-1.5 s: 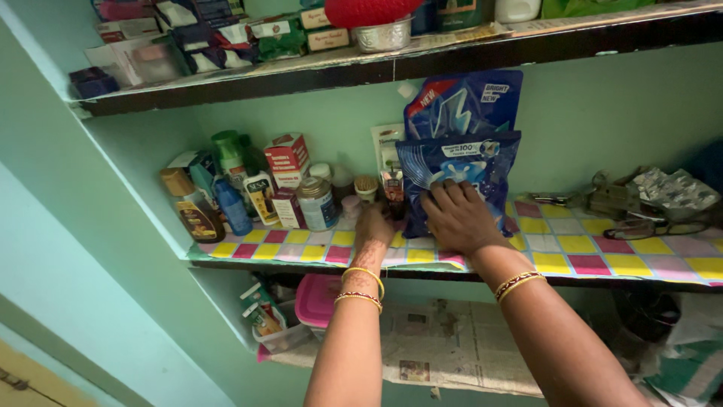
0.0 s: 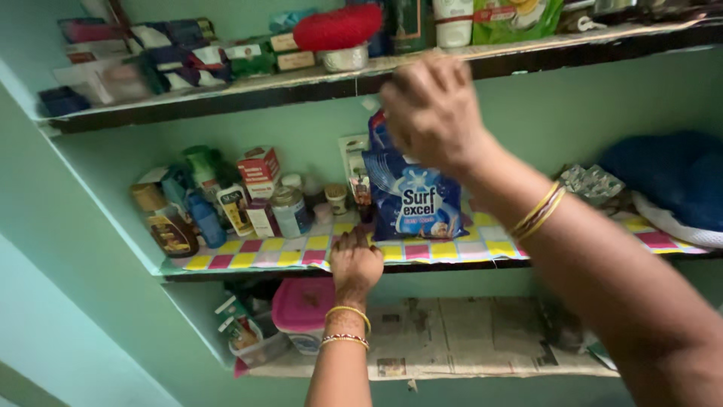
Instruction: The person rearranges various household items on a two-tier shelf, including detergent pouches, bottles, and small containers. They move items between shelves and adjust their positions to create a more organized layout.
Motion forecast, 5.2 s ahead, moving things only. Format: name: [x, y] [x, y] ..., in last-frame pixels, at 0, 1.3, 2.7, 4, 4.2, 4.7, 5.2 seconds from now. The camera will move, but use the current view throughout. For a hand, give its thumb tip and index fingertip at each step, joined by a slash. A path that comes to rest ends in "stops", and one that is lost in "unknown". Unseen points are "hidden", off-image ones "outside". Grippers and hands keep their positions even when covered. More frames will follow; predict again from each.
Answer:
yellow-green Vim pouch: [517, 16] [656, 3] [493, 166] [501, 147] stops
right hand: [397, 104]/[390, 94] outside [471, 213]/[486, 190] outside outside outside outside

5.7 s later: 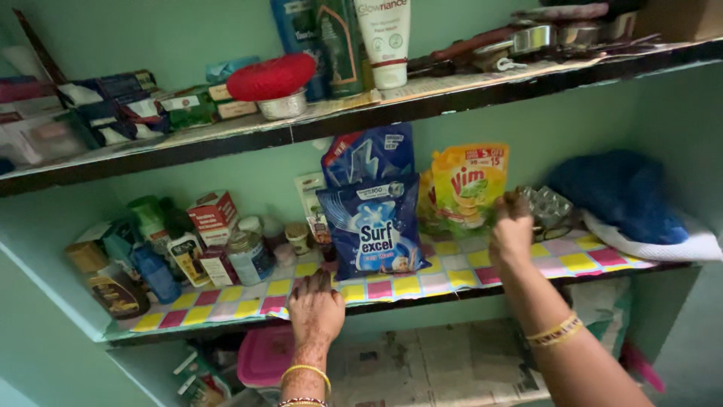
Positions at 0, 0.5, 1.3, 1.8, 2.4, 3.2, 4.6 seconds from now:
yellow-green Vim pouch: [470, 188] [452, 204] [443, 204] [440, 203] [443, 202] [444, 202] [449, 186]
white Glowriance face wash tube: [385, 34] [385, 34] [385, 34] [385, 34] [377, 12] outside [449, 225]
left hand: [333, 291]/[325, 271] [333, 290]/[325, 269] [342, 252]/[339, 251] [399, 42]/[377, 40] [398, 57]/[374, 54] [438, 31]/[393, 38] [467, 256]/[432, 236]
right hand: [496, 201]/[495, 196] [474, 230]/[472, 216] [463, 227]/[465, 215] [462, 227]/[464, 213] [465, 225]/[467, 214] [464, 222]/[466, 212] [485, 214]/[484, 212]

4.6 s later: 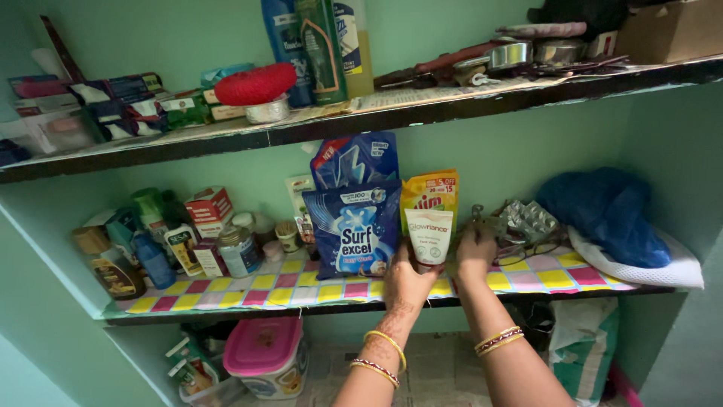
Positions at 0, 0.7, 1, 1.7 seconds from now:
left hand: [443, 267]/[413, 245] [444, 258]/[427, 255] [441, 259]/[429, 256] [355, 256]/[316, 247]
right hand: [469, 227]/[470, 225] [464, 219]/[469, 221] [463, 218]/[468, 222] [451, 227]/[454, 224]

